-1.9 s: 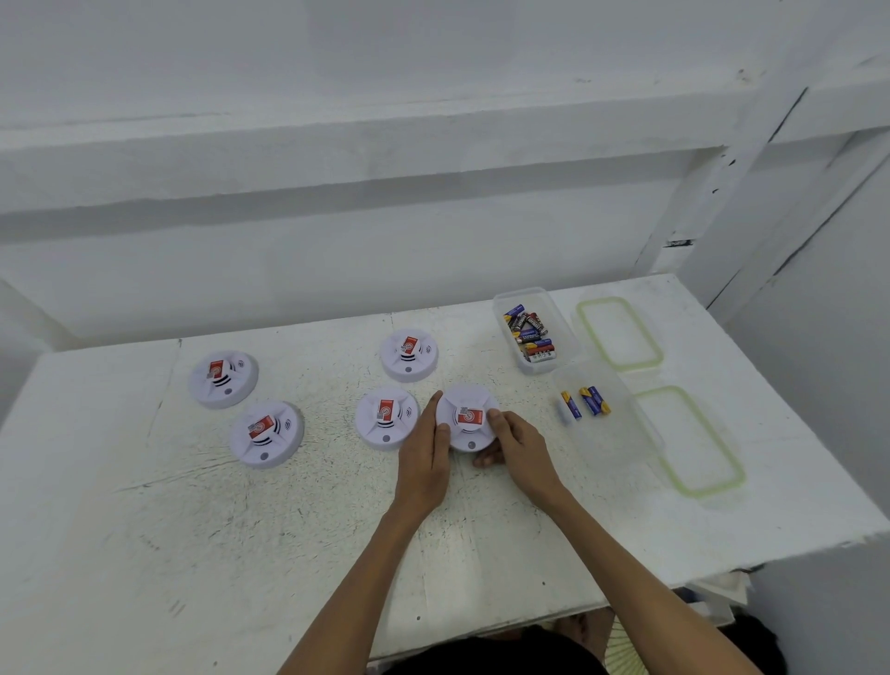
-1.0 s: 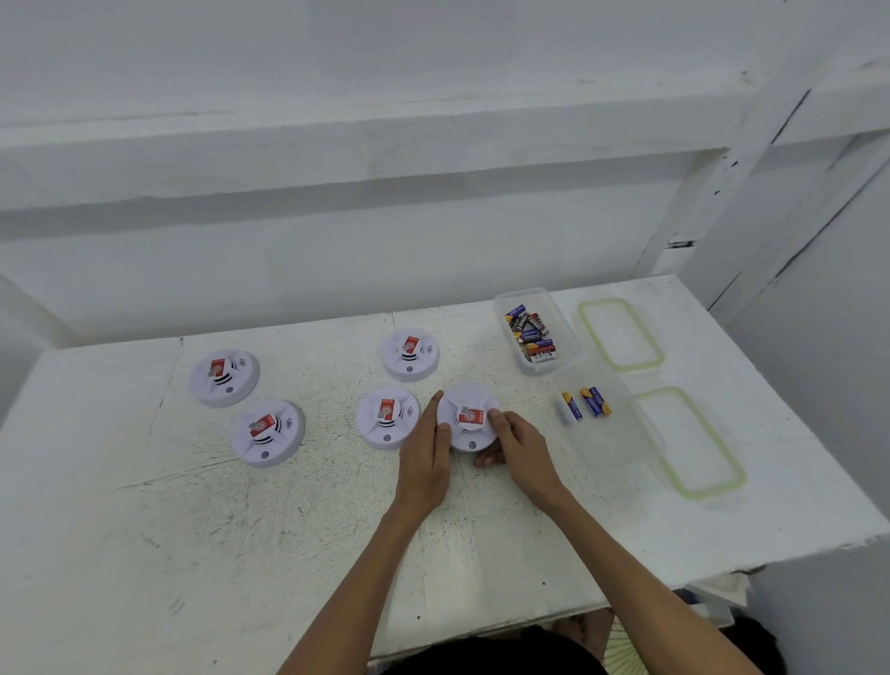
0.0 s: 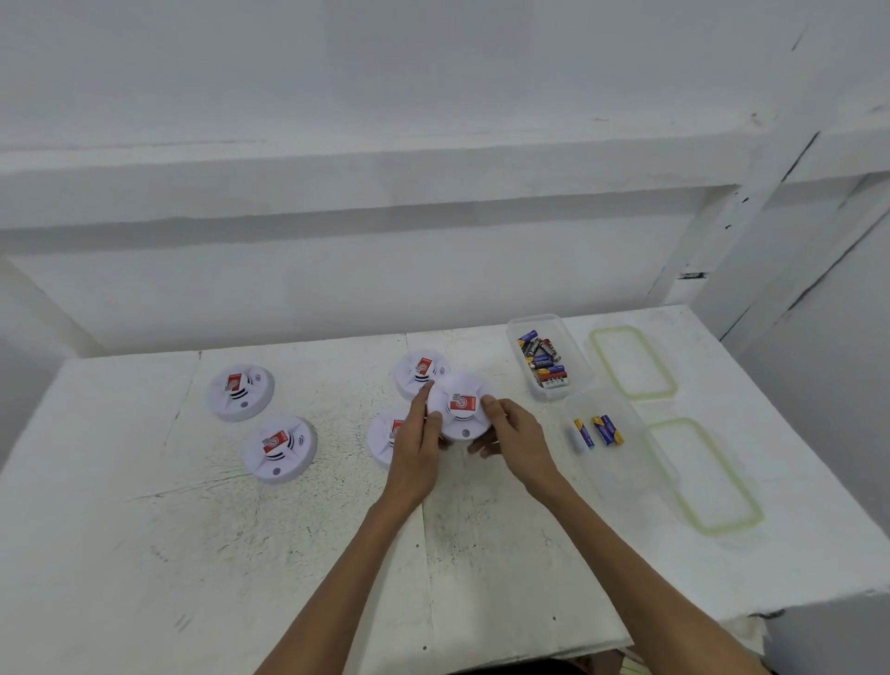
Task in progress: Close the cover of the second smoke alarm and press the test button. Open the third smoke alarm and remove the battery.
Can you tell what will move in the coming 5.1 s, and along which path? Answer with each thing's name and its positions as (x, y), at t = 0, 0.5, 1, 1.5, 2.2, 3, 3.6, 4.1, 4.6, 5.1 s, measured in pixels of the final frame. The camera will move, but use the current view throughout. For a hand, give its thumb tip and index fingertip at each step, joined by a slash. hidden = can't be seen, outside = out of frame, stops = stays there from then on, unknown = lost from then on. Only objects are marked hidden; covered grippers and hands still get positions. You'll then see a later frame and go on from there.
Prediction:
round white smoke alarm: (462, 406) (346, 348) (326, 367) (330, 375) stops
round white smoke alarm: (421, 373) (421, 373) (421, 373) (421, 373) (419, 369) (457, 374) (475, 443) (469, 458) stops
white smoke alarm back cover: hidden hidden hidden hidden hidden (459, 369) (477, 440) (472, 452) stops
left hand: (435, 410)/(431, 382) (329, 353)/(326, 344) (355, 386)/(326, 376) (354, 394)/(309, 361) (414, 393)/(401, 364) (478, 409)/(438, 350) (475, 471)/(460, 436) (484, 492)/(464, 437) (489, 492)/(468, 444) (497, 492)/(446, 419)
right hand: (487, 398)/(477, 415) (371, 335)/(365, 359) (353, 366)/(359, 379) (366, 365)/(362, 363) (425, 395)/(436, 353) (487, 364)/(481, 394) (465, 457)/(485, 419) (461, 468)/(480, 427) (462, 476)/(480, 432) (464, 482)/(482, 438)

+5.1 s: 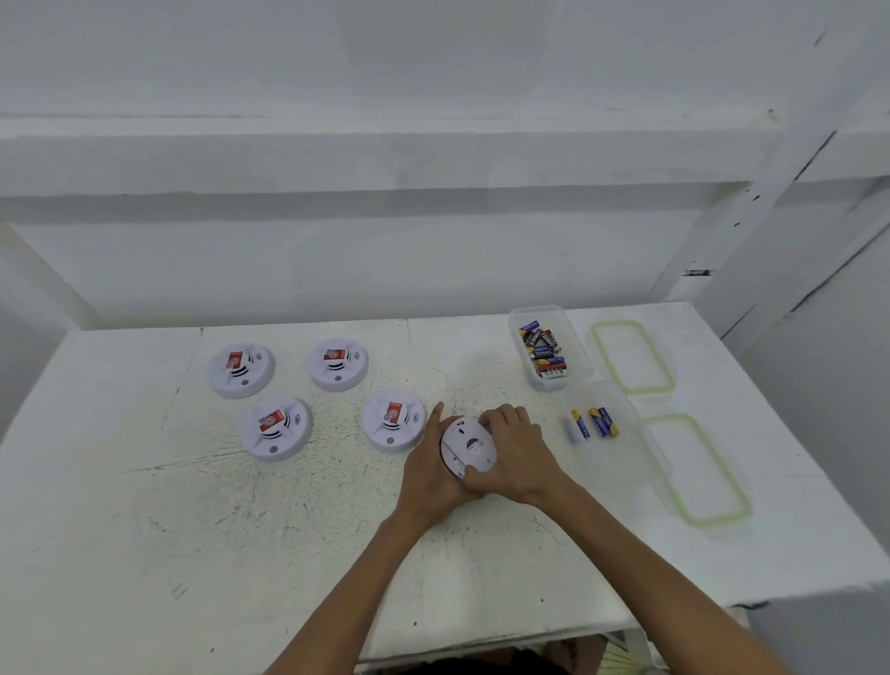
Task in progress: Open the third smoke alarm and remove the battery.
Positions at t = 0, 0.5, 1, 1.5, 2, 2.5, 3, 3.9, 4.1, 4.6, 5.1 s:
round white smoke alarm: (469, 450) (468, 451) (470, 450) (467, 443) (470, 442) (472, 445) (482, 443) (481, 437) (485, 439) (499, 437) (499, 438)
white smoke alarm back cover: (470, 445) (469, 446) (473, 439) (510, 405) hidden hidden hidden hidden hidden (533, 435) (533, 435)
black AA battery: hidden hidden hidden (457, 425) (466, 424) (473, 425) (495, 432) (496, 428) (502, 422) (598, 407) (593, 406)
black AA battery: hidden hidden hidden (459, 433) (466, 433) (471, 433) (488, 436) (489, 433) (492, 434) (507, 432) (507, 431)
left hand: (494, 484)/(447, 409) (486, 480)/(440, 414) (501, 475)/(447, 409) (480, 478)/(445, 412) (486, 470)/(449, 407) (485, 477)/(452, 419) (501, 470)/(475, 411) (499, 464)/(472, 405) (502, 469)/(470, 408) (515, 475)/(475, 404) (513, 474)/(477, 410)
right hand: (462, 472)/(482, 430) (460, 476)/(476, 429) (469, 460)/(486, 434) (515, 408)/(526, 379) (502, 431)/(506, 401) (465, 443)/(489, 421) (474, 440)/(493, 419) (489, 412)/(499, 410) (502, 411)/(504, 402) (584, 404)/(588, 402) (589, 405)/(584, 403)

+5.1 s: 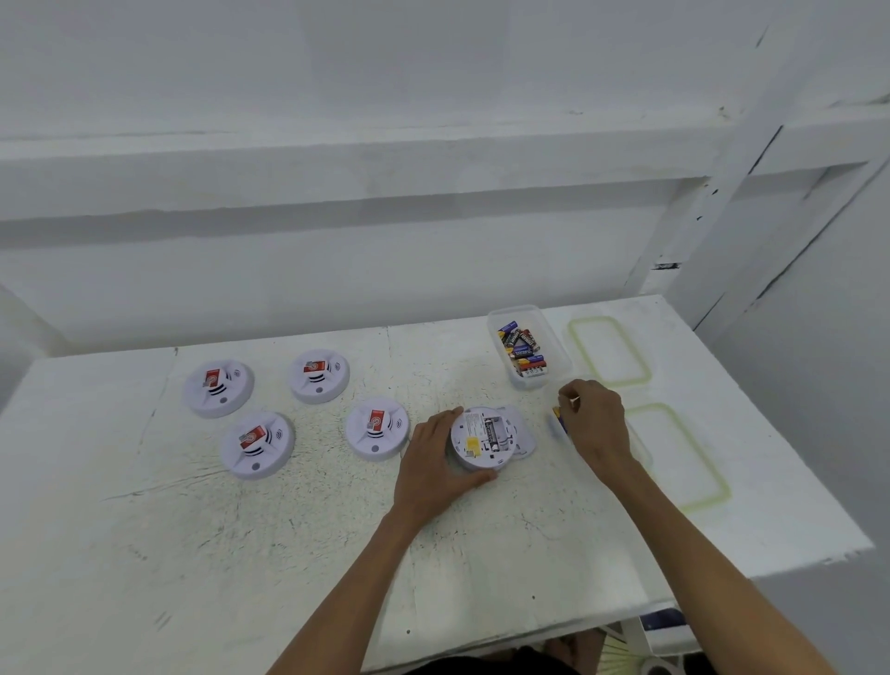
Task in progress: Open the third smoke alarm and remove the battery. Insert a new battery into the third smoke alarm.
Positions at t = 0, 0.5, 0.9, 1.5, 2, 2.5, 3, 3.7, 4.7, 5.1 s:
black AA battery: (491, 431) (488, 431) (496, 425) (507, 415) (517, 406) (570, 407) hidden hidden (569, 411) (569, 411)
black AA battery: hidden hidden hidden hidden hidden hidden hidden (522, 343) (488, 401) (487, 409)
left hand: (498, 474)/(460, 413) (497, 466)/(459, 415) (496, 467)/(461, 412) (497, 467)/(461, 413) (496, 469)/(459, 411) (497, 469)/(458, 410) (489, 461)/(450, 410) stops
right hand: (569, 400)/(564, 398) (496, 444)/(495, 429) (497, 447)/(494, 428) (493, 447)/(493, 444) (528, 413)/(519, 399) (580, 418)/(574, 418) (557, 364)/(553, 360) (536, 358)/(531, 350) (492, 394)/(497, 383) (489, 410)/(489, 402)

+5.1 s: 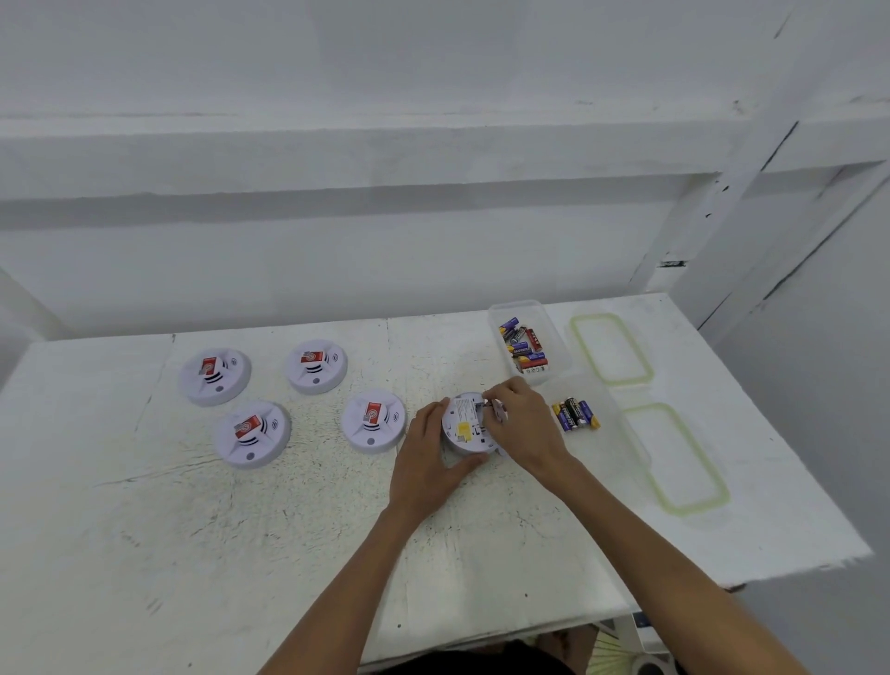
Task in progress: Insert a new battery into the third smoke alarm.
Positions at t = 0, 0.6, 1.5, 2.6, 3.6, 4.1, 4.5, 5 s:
black AA battery: (485, 405) (487, 415) (488, 414) (484, 409) (479, 408) (466, 399) (458, 410) (453, 412)
black AA battery: hidden hidden hidden (522, 339) (486, 389) (468, 406) (463, 414) (459, 418)
left hand: (487, 453)/(447, 402) (487, 453)/(449, 402) (487, 445)/(456, 403) (482, 444)/(444, 395) (478, 448)/(441, 395) (468, 455)/(440, 393) (488, 459)/(445, 406) (488, 452)/(453, 408)
right hand: (487, 406)/(488, 398) (485, 411)/(494, 419) (525, 359)/(518, 358) (524, 356)/(528, 352) (477, 391)/(485, 380) (478, 397)/(479, 391) (477, 390)/(487, 382) (472, 404)/(477, 405)

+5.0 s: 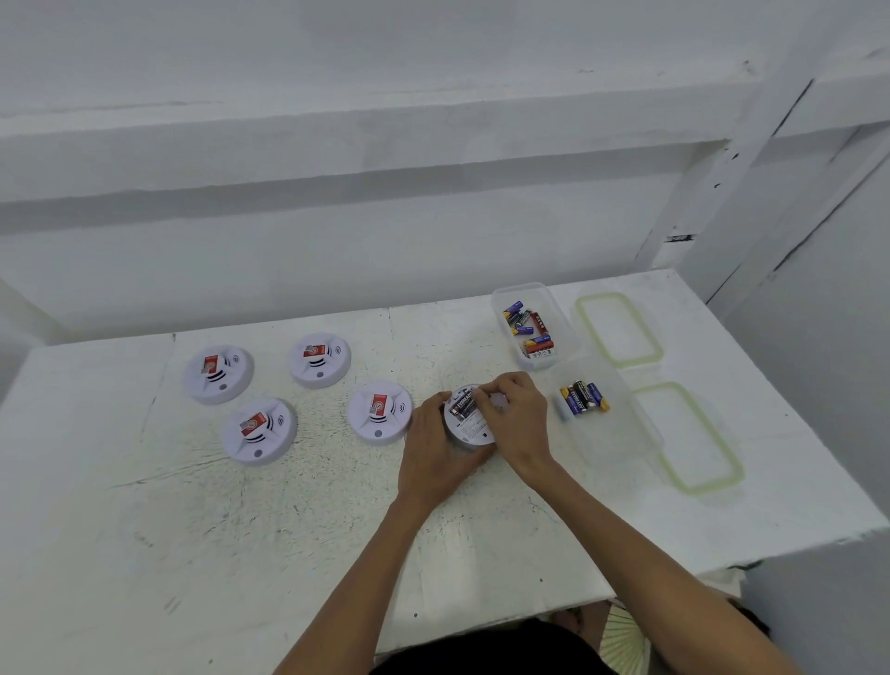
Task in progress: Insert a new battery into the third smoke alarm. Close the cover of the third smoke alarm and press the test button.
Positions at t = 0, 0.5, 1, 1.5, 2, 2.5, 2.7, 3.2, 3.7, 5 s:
white smoke alarm back cover: (520, 412) (520, 412) (520, 412) (513, 416) (513, 411) (486, 405) (471, 411) (466, 413) (466, 413) (462, 407)
black AA battery: (467, 406) (464, 406) (467, 402) (449, 399) (450, 403) (451, 405) (444, 412) hidden hidden hidden
left hand: (498, 440)/(460, 397) (491, 440)/(458, 396) (494, 438)/(471, 396) (473, 442)/(455, 394) (483, 436)/(432, 388) (484, 435)/(434, 383) (481, 442)/(436, 386) (483, 443)/(436, 380) (489, 441)/(439, 385) (493, 439)/(446, 392)
right hand: (480, 392)/(485, 392) (479, 404)/(480, 396) (503, 389)/(499, 382) (498, 421)/(515, 391) (499, 421)/(522, 386) (473, 411)/(500, 363) (464, 421)/(478, 364) (463, 427)/(468, 362) (469, 429)/(475, 368) (449, 423)/(471, 400)

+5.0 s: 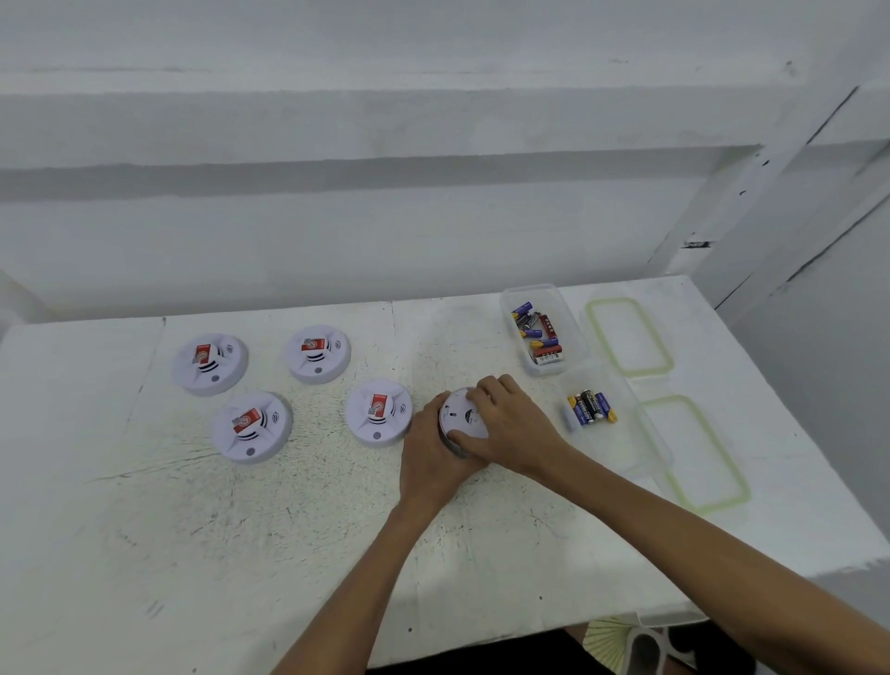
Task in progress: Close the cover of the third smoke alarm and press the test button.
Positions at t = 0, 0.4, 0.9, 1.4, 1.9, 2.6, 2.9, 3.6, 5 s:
round white smoke alarm: (467, 423) (467, 422) (473, 423) (473, 423) (470, 418) (476, 396) stops
left hand: (496, 448)/(449, 395) (499, 447)/(447, 395) (500, 451)/(455, 388) (501, 456)/(447, 392) (496, 441)/(442, 387) (480, 424)/(452, 387) (478, 422)/(444, 375) stops
right hand: (452, 430)/(475, 405) (450, 427)/(479, 408) (459, 433)/(480, 394) (453, 434)/(485, 395) (496, 430)/(488, 388) (499, 395)/(490, 395) stops

